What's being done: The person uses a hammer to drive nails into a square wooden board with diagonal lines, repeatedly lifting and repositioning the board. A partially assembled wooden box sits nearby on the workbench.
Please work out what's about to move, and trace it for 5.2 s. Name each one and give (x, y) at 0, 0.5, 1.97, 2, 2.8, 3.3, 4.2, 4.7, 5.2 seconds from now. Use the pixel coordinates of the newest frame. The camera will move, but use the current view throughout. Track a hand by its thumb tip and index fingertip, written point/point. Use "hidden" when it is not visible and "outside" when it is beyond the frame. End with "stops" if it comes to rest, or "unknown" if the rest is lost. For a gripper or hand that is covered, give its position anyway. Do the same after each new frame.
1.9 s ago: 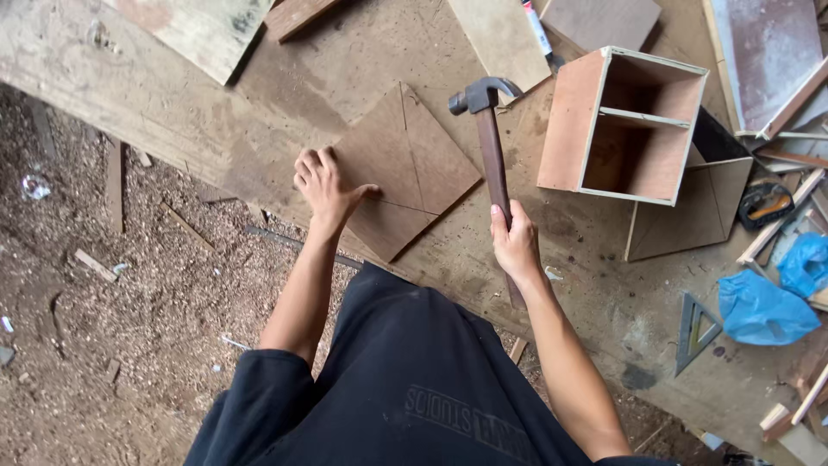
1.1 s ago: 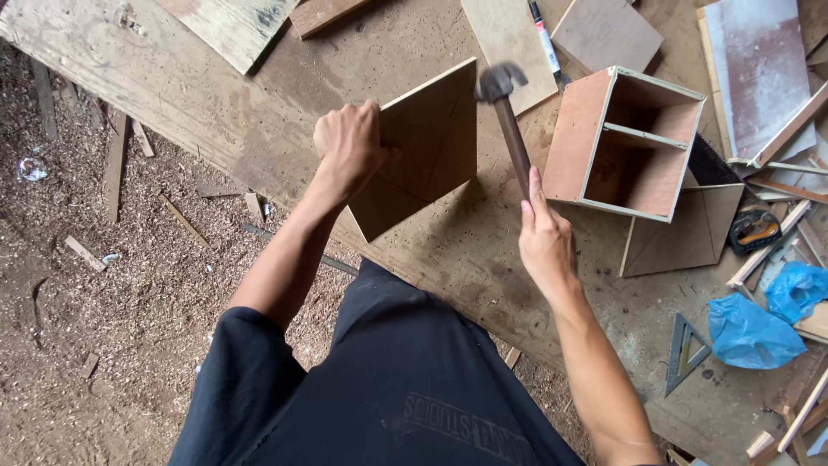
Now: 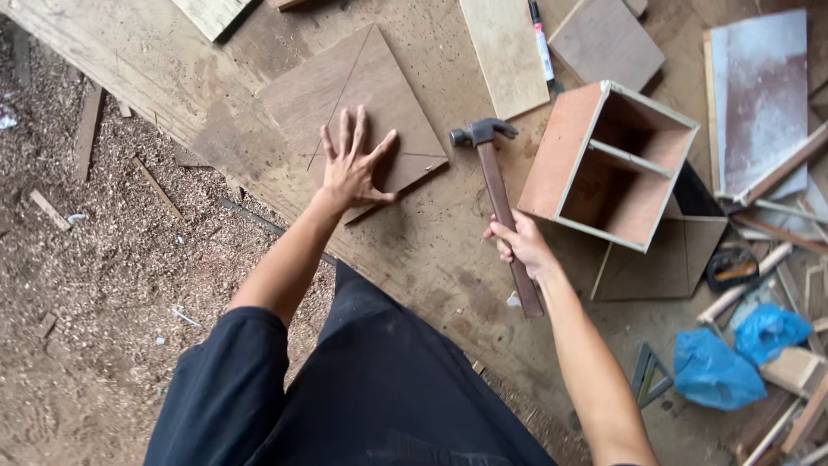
claw hammer with wooden handle: (498, 192) (499, 174) (504, 177) (504, 178) (477, 198) (440, 233) (408, 264) (478, 268) (501, 228)
square wooden board with diagonal lines: (354, 122) (355, 117) (357, 119) (358, 120) (363, 117) (378, 126) (375, 125) (396, 120) (395, 117)
left hand: (392, 202)/(388, 135) (389, 153)/(371, 110) (383, 154)/(377, 116) (382, 154)/(377, 117) (377, 150)/(366, 110) (362, 151)/(349, 110) (355, 154)/(347, 112) (376, 144)/(390, 107) (384, 139)/(387, 102)
right hand: (493, 225)/(492, 220) (507, 191)/(504, 211) (511, 199)/(508, 217) (512, 197)/(509, 215) (475, 222)/(479, 226) (434, 252)/(439, 258) (405, 287)/(417, 283) (480, 285)/(500, 275) (504, 243)/(524, 227)

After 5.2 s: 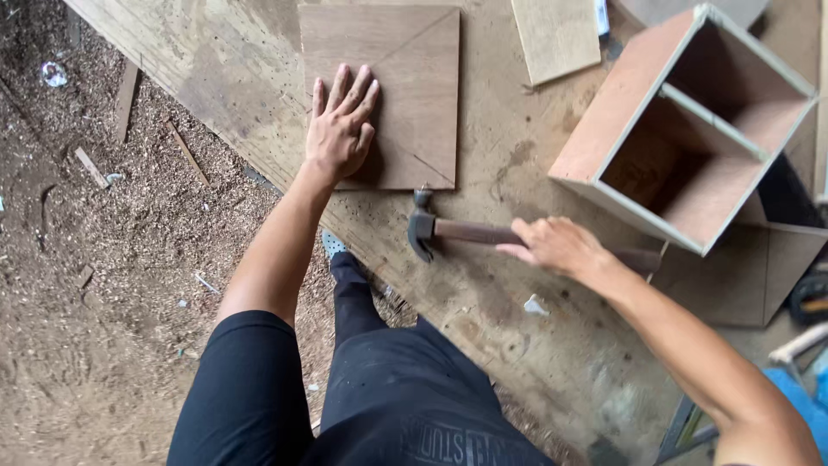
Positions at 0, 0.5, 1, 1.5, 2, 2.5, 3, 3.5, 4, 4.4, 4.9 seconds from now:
claw hammer with wooden handle: (502, 238) (471, 257) (478, 252) (479, 267) (470, 238) (514, 216) (517, 187) (525, 177) (544, 170) (543, 176) (515, 204)
square wooden board with diagonal lines: (383, 98) (384, 98) (384, 93) (385, 92) (380, 91) (384, 89) stops
left hand: (369, 124)/(375, 80) (370, 125)/(376, 81) (372, 122)/(376, 78) (374, 120)/(377, 75) (371, 123)/(370, 74) (376, 118)/(374, 72) (375, 113)/(373, 67) stops
right hand: (503, 257)/(532, 240) (477, 271)/(503, 261) (486, 271)/(511, 263) (482, 281)/(508, 274) (473, 256)/(491, 268) (512, 239)/(510, 222) (520, 201)/(539, 216) (529, 201)/(533, 211) (541, 187)/(541, 215) (539, 193)/(542, 210) (520, 230)/(531, 235)

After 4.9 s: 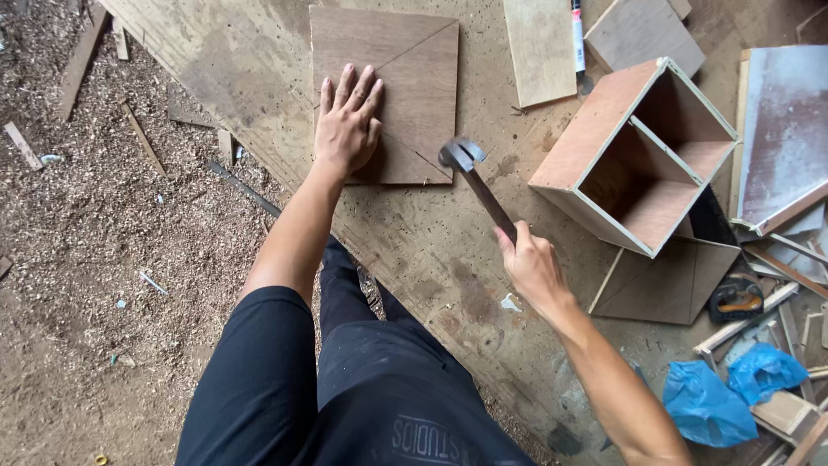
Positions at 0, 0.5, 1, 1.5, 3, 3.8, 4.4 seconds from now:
claw hammer with wooden handle: (495, 211) (498, 250) (500, 254) (499, 258) (502, 277) (455, 184) (463, 156)
square wooden board with diagonal lines: (384, 97) (381, 86) (396, 83) (398, 121) (352, 184) (370, 184) (366, 182)
left hand: (376, 120)/(378, 78) (392, 143)/(368, 89) (381, 146)/(305, 119) (374, 160)/(358, 148) (316, 199)/(299, 192) (319, 191)/(296, 195) (315, 188)/(294, 191)
right hand: (500, 233)/(507, 240) (493, 255)/(495, 271) (494, 257)/(489, 274) (491, 260)/(485, 266) (494, 279)/(490, 289) (457, 175)/(447, 192) (461, 152)/(454, 173)

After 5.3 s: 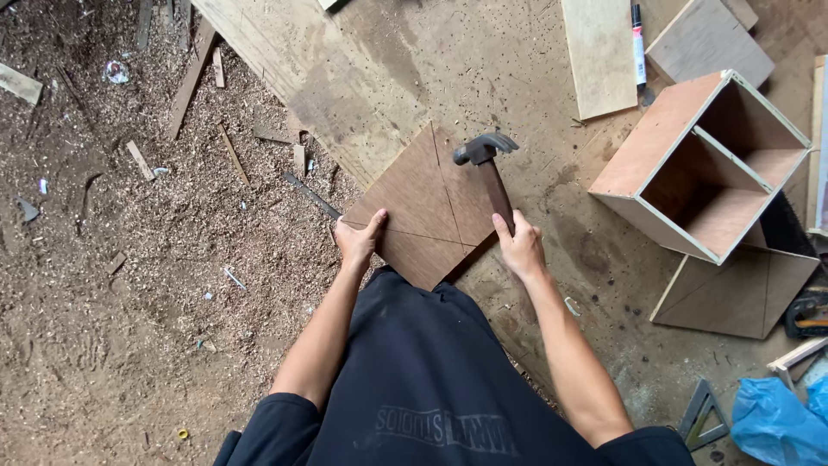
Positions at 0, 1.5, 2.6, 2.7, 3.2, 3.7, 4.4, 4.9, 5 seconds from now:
claw hammer with wooden handle: (501, 205) (542, 191) (543, 202) (538, 204) (538, 196) (538, 196) (527, 211) (549, 179) (545, 168)
square wooden board with diagonal lines: (426, 207) (420, 192) (411, 147) (399, 160) (388, 178) (392, 161) (436, 145) (430, 139) (431, 140)
narrow reddish wooden block: outside outside outside outside outside (455, 57) stops
left hand: (383, 211)/(362, 210) (376, 190)/(363, 191) (363, 175)/(350, 177) (333, 168)/(321, 166) (303, 174)/(299, 170) (309, 166)/(309, 159) (401, 110)/(346, 96) (395, 101)/(344, 86) (396, 99)/(347, 86)
right hand: (496, 216)/(503, 218) (535, 200)/(536, 214) (536, 204)/(532, 220) (523, 206)/(540, 229) outside (484, 102)/(491, 102) (508, 233)/(512, 234) (546, 199)/(548, 201) (549, 194)/(552, 196)

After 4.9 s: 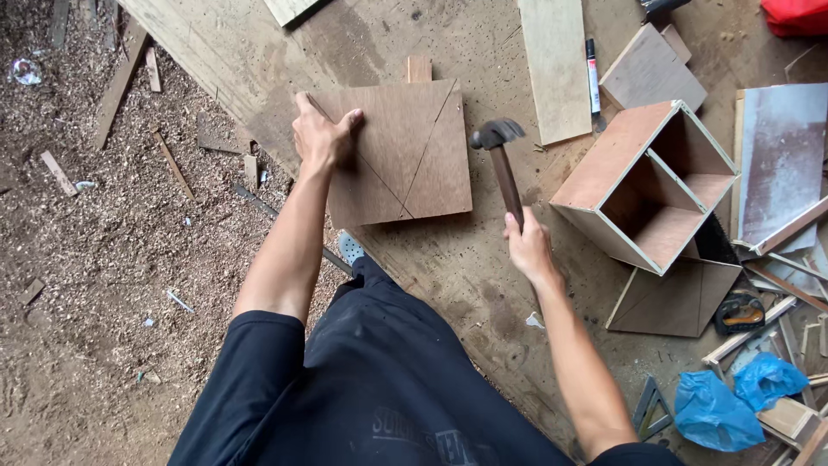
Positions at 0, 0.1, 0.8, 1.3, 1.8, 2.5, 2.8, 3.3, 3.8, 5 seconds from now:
claw hammer with wooden handle: (511, 194) (506, 183) (509, 170) (506, 170) (519, 147) (539, 140) (537, 112) (529, 112) (560, 99) (526, 117)
left hand: (359, 114)/(304, 98) (359, 113)/(307, 98) (362, 117)/(306, 75) (362, 114)/(317, 82) (361, 114)/(319, 88) (453, 151)/(440, 103) (454, 153)/(441, 104) (455, 153)/(442, 104) (453, 157)/(441, 107) (454, 159)/(423, 111)
right hand: (508, 213)/(509, 214) (511, 207)/(513, 209) (507, 185)/(505, 198) (500, 181)/(494, 197) (513, 157)/(513, 178) (528, 157)/(526, 150) (532, 108)/(529, 132) (526, 112)/(543, 145) (553, 87)/(555, 126) (513, 127)/(513, 141)

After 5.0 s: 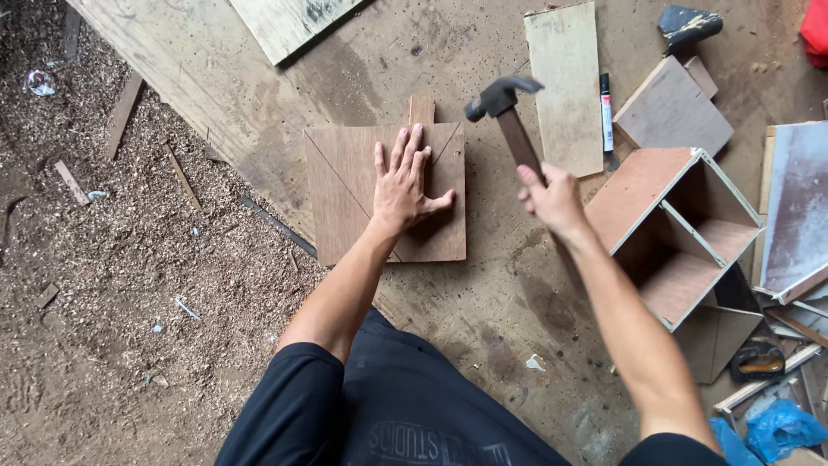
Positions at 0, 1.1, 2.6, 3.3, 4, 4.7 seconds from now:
claw hammer with wooden handle: (530, 164) (462, 235) (514, 220) (509, 213) (482, 224) (477, 234)
left hand: (455, 197)/(423, 145) (429, 206)/(408, 138) (452, 155)/(448, 147) (454, 152)/(448, 145) (450, 148)/(446, 141) (444, 148)/(441, 140)
right hand: (518, 169)/(517, 182) (450, 239)/(467, 232) (519, 191)/(503, 203) (519, 183)/(500, 203) (489, 198)/(474, 218) (491, 205)/(470, 222)

